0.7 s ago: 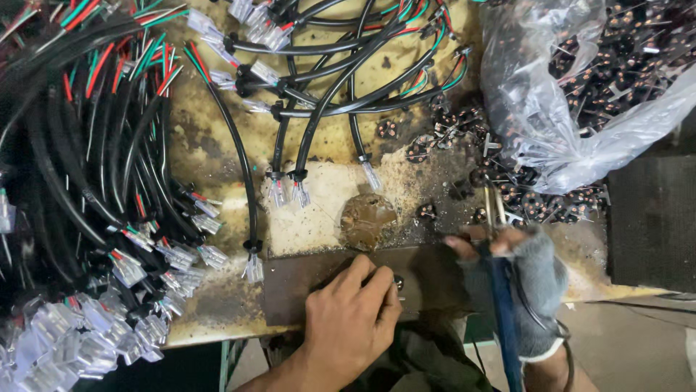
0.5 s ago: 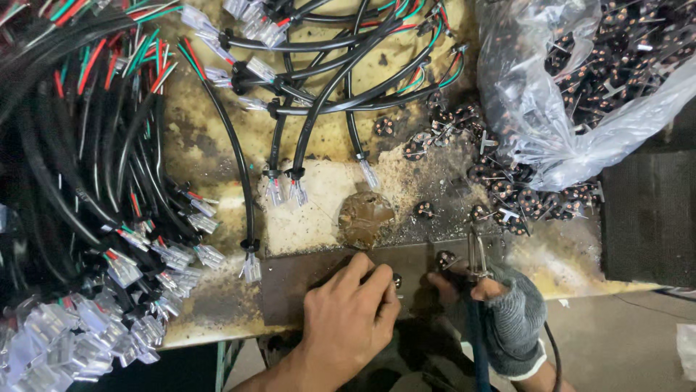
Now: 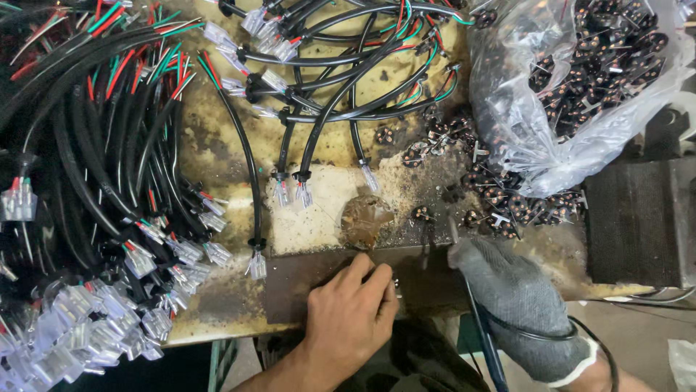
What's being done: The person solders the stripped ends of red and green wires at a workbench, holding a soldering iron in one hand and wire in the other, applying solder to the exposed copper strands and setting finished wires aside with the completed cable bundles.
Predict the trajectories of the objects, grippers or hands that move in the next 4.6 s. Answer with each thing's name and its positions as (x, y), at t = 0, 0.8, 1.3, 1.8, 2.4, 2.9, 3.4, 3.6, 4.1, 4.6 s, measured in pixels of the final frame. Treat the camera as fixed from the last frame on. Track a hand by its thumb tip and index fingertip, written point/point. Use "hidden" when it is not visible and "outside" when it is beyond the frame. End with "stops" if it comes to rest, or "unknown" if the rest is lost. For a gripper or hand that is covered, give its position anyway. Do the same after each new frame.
blue-handled soldering iron: (476, 310) (457, 306) (444, 304) (449, 287) (446, 285) (475, 290) (464, 291) (461, 289) (454, 290) (461, 294)
black cable with colored wires and socket: (395, 290) (385, 284) (380, 288) hidden hidden hidden hidden hidden hidden hidden
black cable with stripped red and green wires: (247, 155) (247, 155) (247, 155) (247, 155) (223, 152) (399, 313) (368, 306) (374, 309) (401, 294) (362, 311)
left hand: (393, 290)/(382, 286) (396, 297)/(385, 298) (392, 290)/(373, 280) (309, 245)/(313, 204) (221, 183)/(205, 196) (405, 322)/(388, 318) (396, 289)/(392, 296) (403, 296)/(396, 289) (403, 302)/(393, 295) (394, 295)/(389, 297)
right hand: (459, 291)/(461, 263) (419, 295)/(456, 281) (409, 290)/(440, 277) (411, 276)/(448, 262) (419, 272)/(448, 260) (438, 281)/(478, 262) (421, 284)/(460, 266) (415, 286)/(452, 268) (416, 295)/(448, 264) (413, 294)/(453, 271)

